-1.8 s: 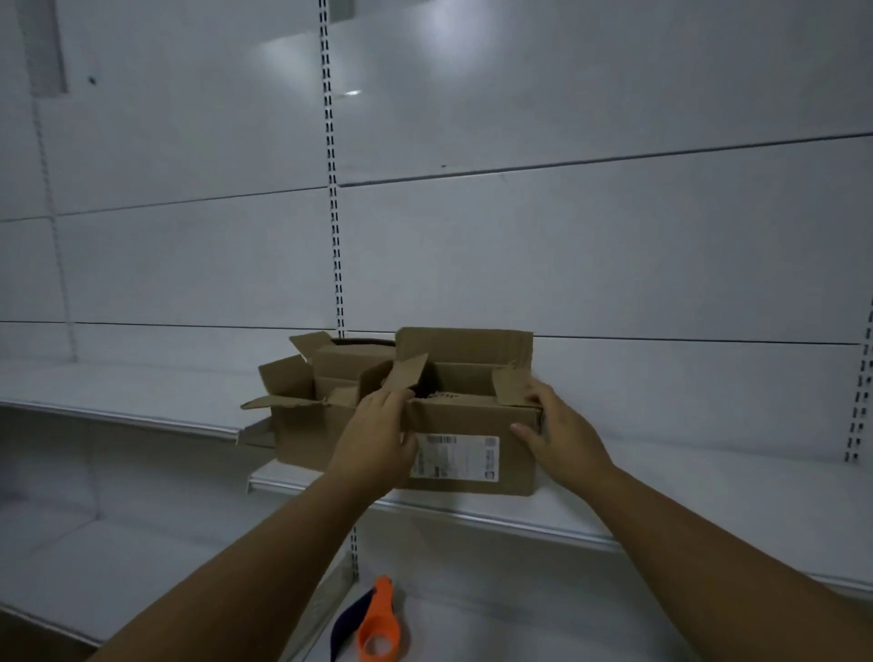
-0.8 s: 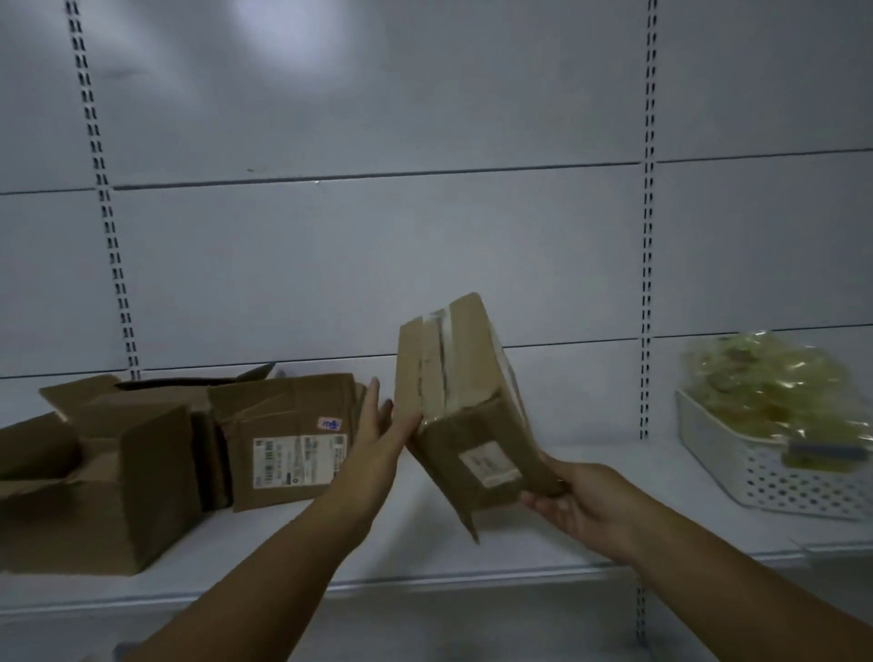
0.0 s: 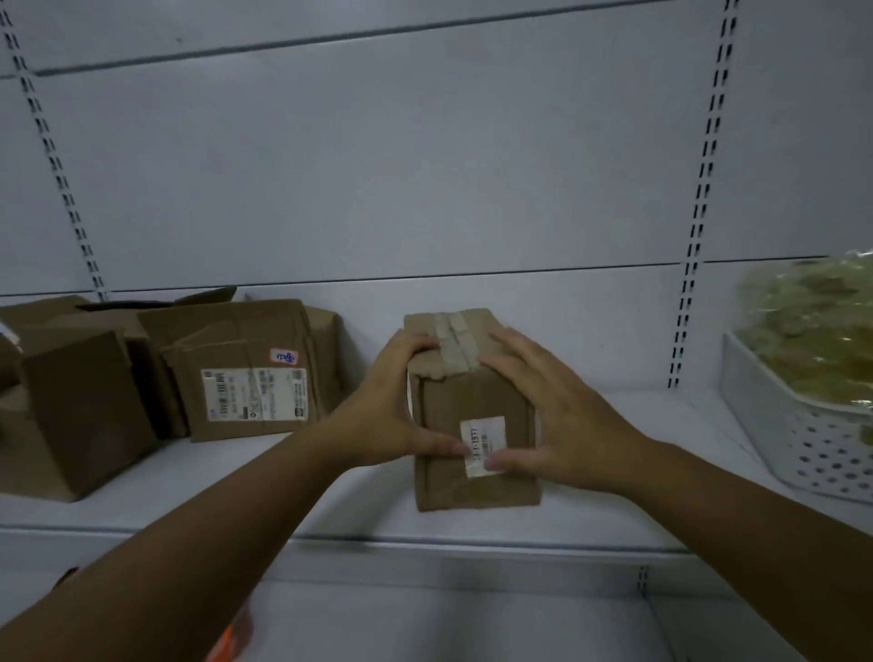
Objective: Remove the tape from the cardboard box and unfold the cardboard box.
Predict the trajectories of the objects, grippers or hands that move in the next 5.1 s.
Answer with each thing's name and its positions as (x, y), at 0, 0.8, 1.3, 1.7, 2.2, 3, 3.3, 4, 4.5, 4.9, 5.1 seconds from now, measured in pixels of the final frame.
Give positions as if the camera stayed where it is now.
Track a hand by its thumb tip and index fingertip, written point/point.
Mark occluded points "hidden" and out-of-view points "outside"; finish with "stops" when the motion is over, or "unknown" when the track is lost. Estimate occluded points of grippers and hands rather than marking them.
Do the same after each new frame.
cardboard box with white labels: (469, 410) (451, 410) (452, 409) (448, 410) (448, 410) (449, 410) (449, 410) (453, 409) (467, 411) (454, 401) (454, 401)
left hand: (467, 449)/(449, 339) (457, 451)/(433, 338) (455, 455)/(437, 343) (454, 453)/(438, 346) (453, 453)/(439, 349) (454, 453)/(439, 350) (454, 452)/(440, 352) (456, 452)/(441, 353) (438, 450)/(434, 325) (438, 418)/(430, 397) (447, 413)/(443, 404)
right hand: (482, 458)/(477, 349) (473, 411)/(488, 358) (483, 413)/(492, 399) (480, 402)/(494, 406) (474, 404)/(489, 403) (477, 408)/(488, 406) (480, 401)/(482, 398) (467, 420)/(467, 359) (492, 323)/(473, 324) (484, 334)/(453, 333) (491, 340)/(455, 330)

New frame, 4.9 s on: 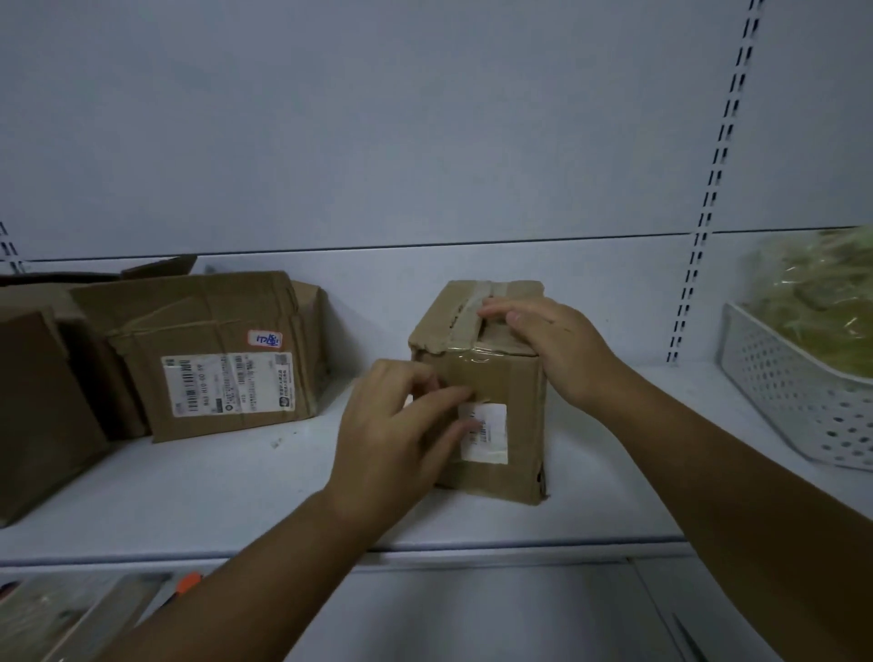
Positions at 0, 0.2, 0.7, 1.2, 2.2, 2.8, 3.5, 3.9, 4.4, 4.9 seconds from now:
strip of clear tape: (469, 318) (469, 318) (469, 318) (470, 305) (456, 297) (441, 304) (457, 298) (448, 307) (499, 274) (578, 250)
left hand: (466, 408)/(453, 384) (477, 402)/(469, 391) (478, 393)/(468, 402) (453, 362)/(461, 353) (453, 344)/(449, 320) (473, 402)/(440, 328) (466, 404)/(470, 311) (432, 413)/(459, 350) (413, 365)/(440, 346) (464, 293)/(450, 277)
right hand: (509, 310)/(473, 310) (516, 317)/(478, 306) (519, 325)/(476, 311) (498, 326)/(456, 336) (442, 347)/(446, 345) (470, 307)/(474, 318) (456, 259)/(457, 278) (451, 283)/(455, 303) (515, 224)/(498, 237) (586, 211)/(558, 242)

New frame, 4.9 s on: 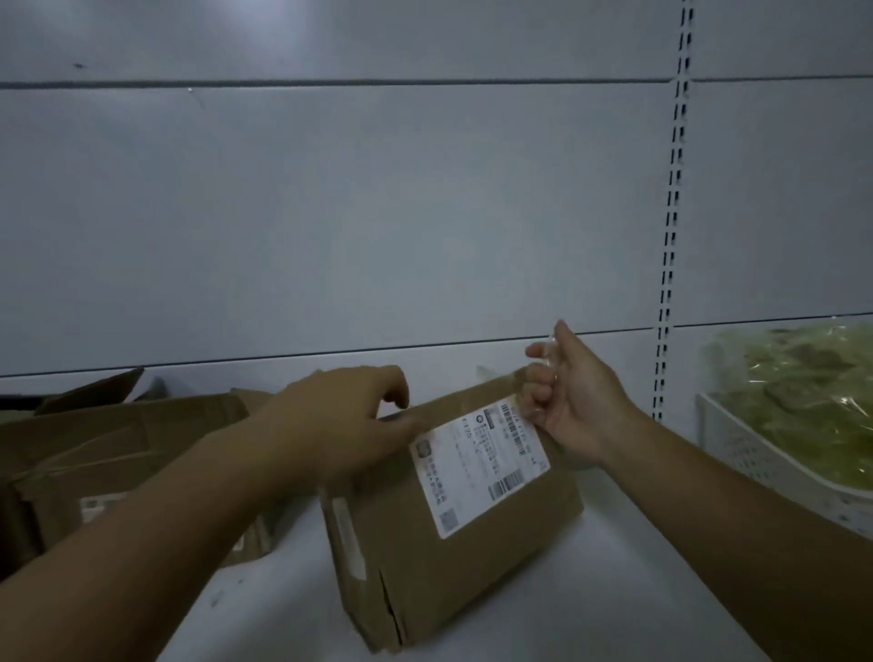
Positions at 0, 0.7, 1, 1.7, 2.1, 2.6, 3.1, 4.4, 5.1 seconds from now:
cardboard box with white labels: (450, 498) (426, 493) (419, 496) (422, 487) (438, 429) stops
strip of clear tape: (548, 358) (546, 416) (557, 445) (600, 395) (614, 337) (842, 277) outside (830, 412) (848, 415)
left hand: (434, 416)/(419, 394) (505, 381)/(520, 378) (531, 406)/(532, 399) (548, 406)/(539, 399) (705, 384)/(688, 311) (803, 228)/(817, 264) (812, 255)/(848, 251) outside/(861, 308) (846, 403)/(806, 349)
right hand: (552, 319)/(528, 350) (562, 375)/(553, 406) (559, 444)/(582, 482) (645, 392)/(652, 417) (632, 362)/(634, 386) outside outside (847, 419)/(839, 431) outside

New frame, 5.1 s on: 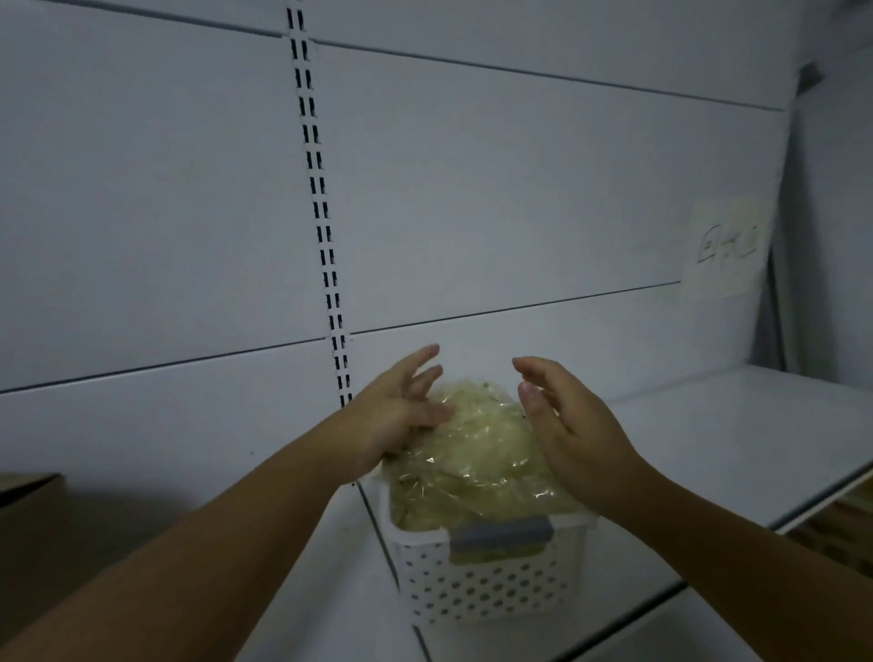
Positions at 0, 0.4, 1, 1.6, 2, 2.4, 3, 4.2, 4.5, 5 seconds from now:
cardboard box with white labels: (30, 525) (30, 525) outside (24, 558) outside (48, 655) outside (452, 470) outside outside
left hand: (459, 413)/(450, 352) (454, 373)/(435, 339) outside outside outside outside outside (232, 491)/(267, 498) (827, 552)/(833, 563) (854, 502)/(843, 499)
right hand: (522, 381)/(508, 355) (522, 322)/(496, 315) outside outside outside outside outside (724, 441)/(699, 408) outside outside

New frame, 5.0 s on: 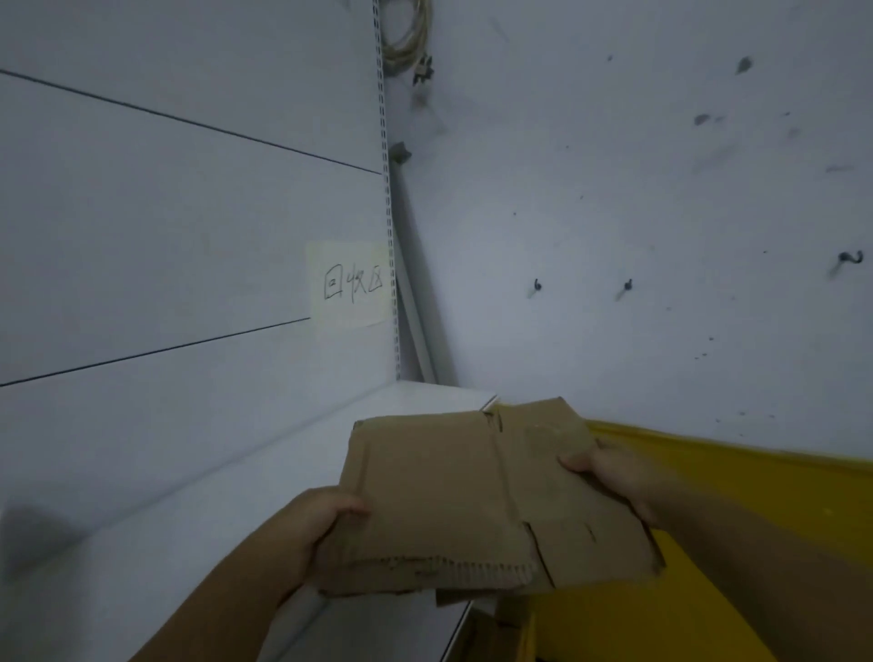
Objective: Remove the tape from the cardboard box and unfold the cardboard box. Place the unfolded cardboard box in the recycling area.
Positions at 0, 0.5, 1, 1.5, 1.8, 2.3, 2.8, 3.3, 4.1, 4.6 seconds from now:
cardboard box with white labels: (484, 498) (522, 420) (459, 376) (441, 409) (435, 415) (447, 401) hidden hidden hidden hidden
left hand: (375, 511)/(379, 507) (421, 398)/(443, 404) (414, 381)/(403, 378) (400, 398)/(396, 399) (385, 403)/(374, 408) (320, 387)/(285, 386) unknown
right hand: (554, 451)/(555, 447) (582, 406)/(579, 405) (495, 379)/(494, 383) (448, 385)/(436, 369) (436, 399)/(415, 393) (393, 401)/(370, 383) outside unknown

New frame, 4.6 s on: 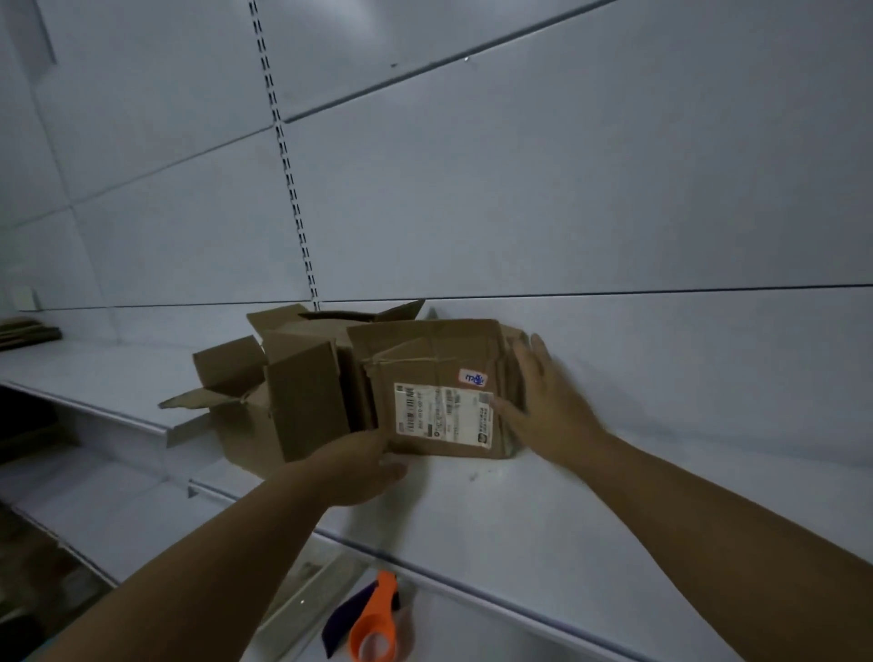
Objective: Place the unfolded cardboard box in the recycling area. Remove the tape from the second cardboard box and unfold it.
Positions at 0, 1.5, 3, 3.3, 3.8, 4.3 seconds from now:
cardboard box with red and blue sticker: (439, 389) (540, 450) (500, 441) (499, 442) (497, 450) (514, 455)
strip of clear tape: hidden (518, 380) (518, 380) (518, 380) (530, 409) (562, 395)
left hand: (406, 461)/(413, 437) (534, 346)/(530, 336) (485, 418)/(489, 388) (492, 413)/(490, 414) (496, 382)/(492, 389) (544, 363)/(538, 375)
right hand: (487, 393)/(513, 330) (606, 387)/(611, 379) (522, 433)/(515, 397) (519, 437)/(512, 397) (481, 455)/(506, 393) (549, 438)/(560, 397)

